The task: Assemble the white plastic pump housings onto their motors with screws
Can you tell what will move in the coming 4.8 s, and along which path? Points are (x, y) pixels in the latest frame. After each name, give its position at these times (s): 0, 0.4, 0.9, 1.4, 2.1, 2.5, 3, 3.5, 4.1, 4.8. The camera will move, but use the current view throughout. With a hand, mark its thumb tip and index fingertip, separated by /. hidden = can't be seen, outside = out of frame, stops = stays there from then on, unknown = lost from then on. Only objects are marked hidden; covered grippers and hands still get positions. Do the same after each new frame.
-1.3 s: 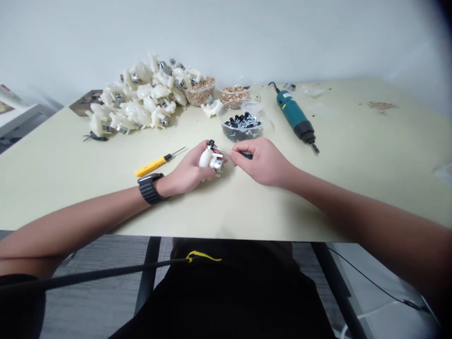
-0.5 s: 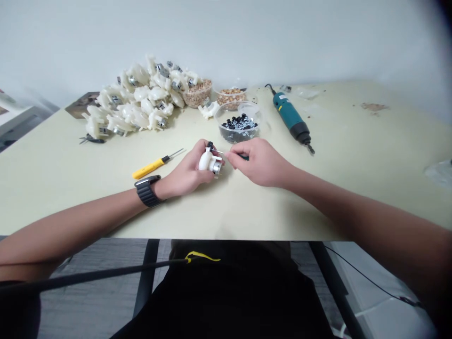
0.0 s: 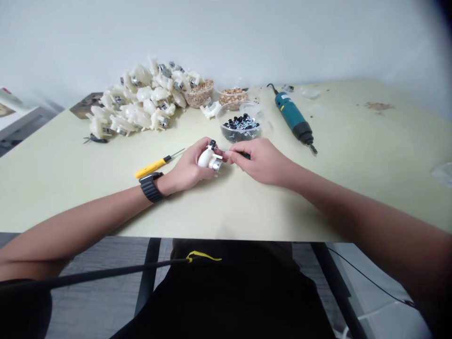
green-handled screwdriver: (240, 154) (239, 157) (250, 163) (236, 144) (236, 145) (236, 145) (235, 146) (239, 148) (232, 147) (242, 149)
white pump housing with motor: (210, 158) (213, 161) (212, 154) (206, 148) (206, 148) (206, 148) (206, 148) (208, 152) stops
left hand: (216, 175)/(214, 156) (216, 178)/(217, 156) (216, 170)/(217, 149) (208, 163)/(210, 143) (206, 163)/(210, 144) (205, 165)/(210, 144) (204, 165)/(210, 145) (209, 169)/(213, 149) (209, 170)/(213, 149) (210, 172)/(216, 151)
right hand: (226, 154)/(232, 166) (226, 155)/(239, 168) (227, 157)/(232, 163) (234, 150)/(232, 149) (235, 150)/(232, 148) (234, 150)/(231, 148) (235, 151)/(236, 148) (226, 149)/(239, 158) (229, 151)/(236, 153) (229, 149)/(234, 157)

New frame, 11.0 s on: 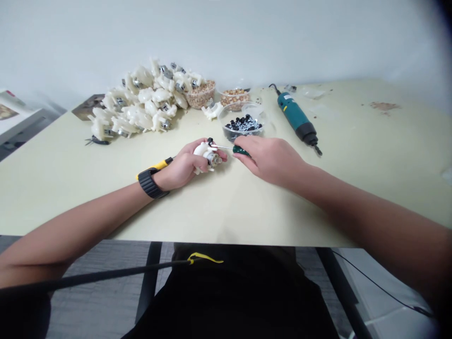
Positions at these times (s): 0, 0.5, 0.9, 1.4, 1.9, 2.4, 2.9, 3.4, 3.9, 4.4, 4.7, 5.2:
green-handled screwdriver: (239, 150) (239, 148) (240, 149) (240, 148) (239, 150) (236, 153) (239, 151) (235, 153) (240, 152) (234, 155) (239, 152) (229, 152)
right hand: (237, 155)/(236, 150) (238, 153)/(237, 150) (237, 154)/(237, 151) (238, 154)/(237, 150) (238, 154)/(238, 148) (231, 157)/(239, 156) (231, 154)/(238, 157) (230, 157)/(238, 156) (231, 156)/(238, 158) (229, 157)/(238, 158) (227, 154)/(236, 160) (228, 154)/(234, 157)

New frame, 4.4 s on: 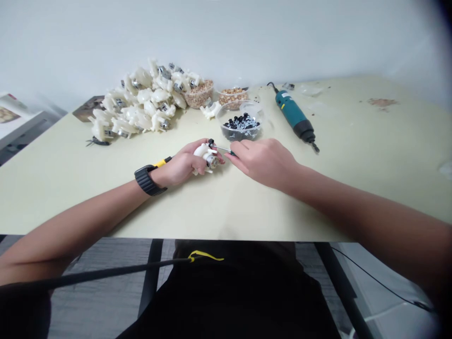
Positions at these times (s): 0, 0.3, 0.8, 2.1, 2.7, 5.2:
green-handled screwdriver: (232, 153) (237, 150) (227, 150) (248, 136) (253, 142) (232, 171)
white pump housing with motor: (206, 155) (207, 154) (207, 155) (234, 151) (238, 159) hidden
left hand: (204, 172)/(213, 154) (207, 171)/(214, 154) (207, 172)/(215, 155) (220, 144)/(221, 143) (226, 161)/(220, 162) unknown
right hand: (227, 156)/(237, 156) (225, 153)/(234, 158) (226, 152)/(233, 155) (231, 145)/(233, 138) (233, 149)/(234, 146) (230, 170)/(220, 166)

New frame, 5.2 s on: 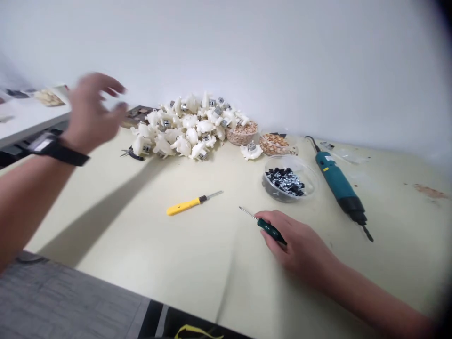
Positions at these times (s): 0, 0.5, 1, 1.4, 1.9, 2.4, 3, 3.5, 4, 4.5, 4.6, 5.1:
white pump housing with motor: hidden hidden (206, 106) (250, 189) (243, 190) (241, 188) (242, 188) (242, 186) (243, 184) (247, 186) (247, 187) (252, 190)
small black plastic fitting: hidden hidden hidden hidden hidden hidden hidden hidden hidden (278, 216) (276, 215) (268, 204)
right hand: (267, 229)/(256, 220) (278, 224)/(266, 213) (277, 221)/(264, 216) (299, 175)/(287, 177) (284, 174)/(275, 174) (286, 173)/(278, 173) (278, 167)/(280, 172) (285, 179)/(280, 176) (290, 165)/(293, 169) (275, 202)/(284, 213) (272, 206)/(280, 216) (277, 204)/(284, 209)

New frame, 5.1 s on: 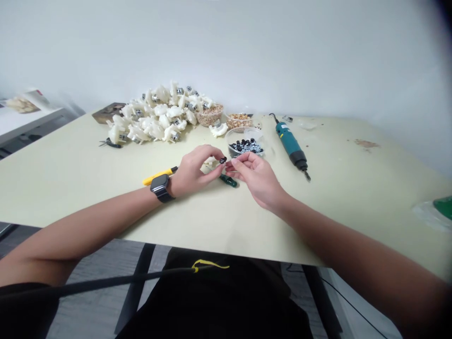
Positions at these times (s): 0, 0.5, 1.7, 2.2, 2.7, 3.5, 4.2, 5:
left hand: (224, 166)/(224, 160) (226, 165)/(218, 158) (230, 173)/(224, 169) (221, 167)/(225, 164) (228, 156)/(215, 171) (232, 167)/(227, 173) (230, 163)/(224, 171) (222, 154)/(221, 156)
right hand: (228, 158)/(236, 163) (221, 168)/(231, 168) (220, 169)/(232, 167) (219, 170)/(232, 166) (219, 169)/(230, 167) (219, 172)/(229, 169) (223, 167)/(225, 163) (229, 162)/(232, 162)

